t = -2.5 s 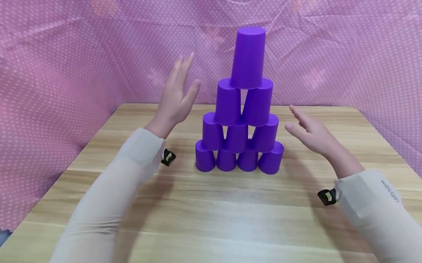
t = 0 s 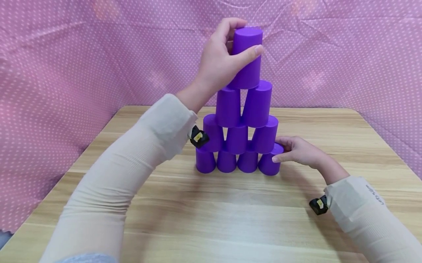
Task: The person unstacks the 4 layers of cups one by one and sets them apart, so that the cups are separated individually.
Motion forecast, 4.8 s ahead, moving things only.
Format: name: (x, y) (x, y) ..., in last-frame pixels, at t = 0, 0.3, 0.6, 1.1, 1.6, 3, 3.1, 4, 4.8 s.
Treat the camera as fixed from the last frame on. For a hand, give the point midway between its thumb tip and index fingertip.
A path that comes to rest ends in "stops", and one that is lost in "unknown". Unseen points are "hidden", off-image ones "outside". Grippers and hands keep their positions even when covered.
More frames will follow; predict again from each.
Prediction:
purple plastic cup: (247, 58) (237, 51) (224, 52) (202, 57) (187, 76) (174, 111) (173, 113) (171, 130) (172, 135)
left hand: (251, 38) (241, 32) (227, 32) (203, 39) (187, 60) (171, 101) (171, 103) (168, 121) (169, 128)

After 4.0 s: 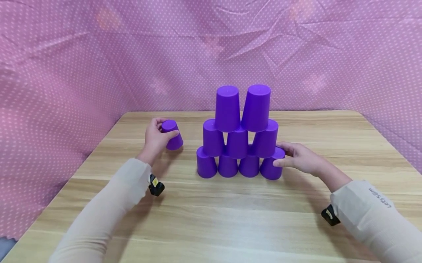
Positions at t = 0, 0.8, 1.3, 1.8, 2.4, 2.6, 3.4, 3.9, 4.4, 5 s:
purple plastic cup: (228, 109) (228, 109) (228, 109) (228, 109) (228, 109) (228, 109) (228, 109) (228, 110) (228, 110) (220, 102)
left hand: (169, 127) (170, 133) (167, 133) (167, 132) (166, 118) (169, 109) (205, 102) (223, 107) (227, 112) (219, 104)

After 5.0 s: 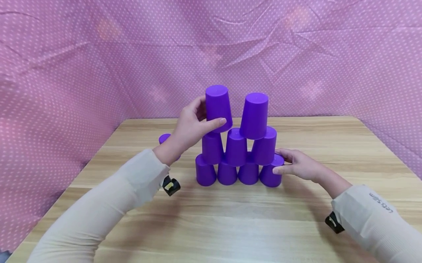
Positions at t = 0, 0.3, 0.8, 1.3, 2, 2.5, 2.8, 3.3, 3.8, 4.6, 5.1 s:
purple plastic cup: (218, 108) (207, 103) (176, 106) (158, 119) (143, 132) (142, 141) (144, 146) (149, 151) stops
left hand: (217, 110) (205, 105) (176, 108) (157, 119) (141, 132) (138, 141) (140, 146) (146, 152) (147, 153) (148, 154) (145, 146)

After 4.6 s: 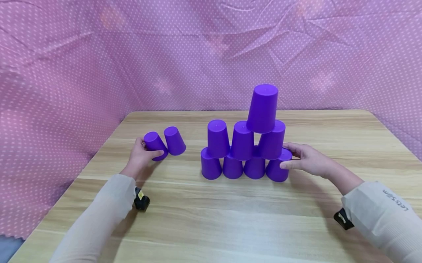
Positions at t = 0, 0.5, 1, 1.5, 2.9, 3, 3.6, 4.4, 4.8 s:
left hand: (153, 147) (150, 139) (151, 124) (168, 108) (244, 106) (249, 106) (259, 107) stops

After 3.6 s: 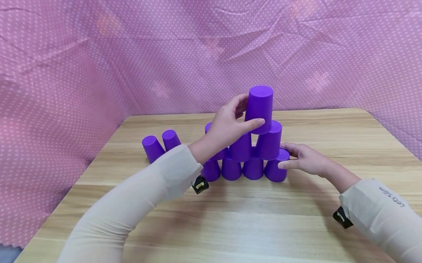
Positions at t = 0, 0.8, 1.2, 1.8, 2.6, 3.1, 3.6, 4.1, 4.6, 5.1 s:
purple plastic cup: (259, 110) (261, 110) (260, 110) (251, 107) (224, 105) (206, 103) (189, 105) (179, 113) (177, 126) (178, 136)
left hand: (256, 108) (257, 110) (257, 110) (247, 108) (220, 105) (202, 103) (185, 105) (175, 113) (173, 126) (174, 136)

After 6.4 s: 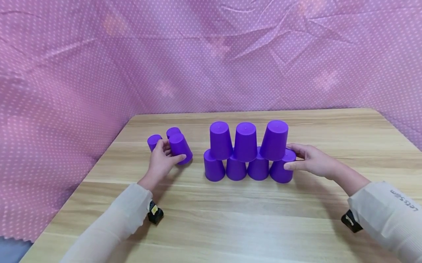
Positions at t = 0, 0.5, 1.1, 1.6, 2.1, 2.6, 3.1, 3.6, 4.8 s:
left hand: (176, 148) (174, 149) (173, 151) (172, 151) (171, 147) (178, 125) (203, 122) (219, 124) (216, 126)

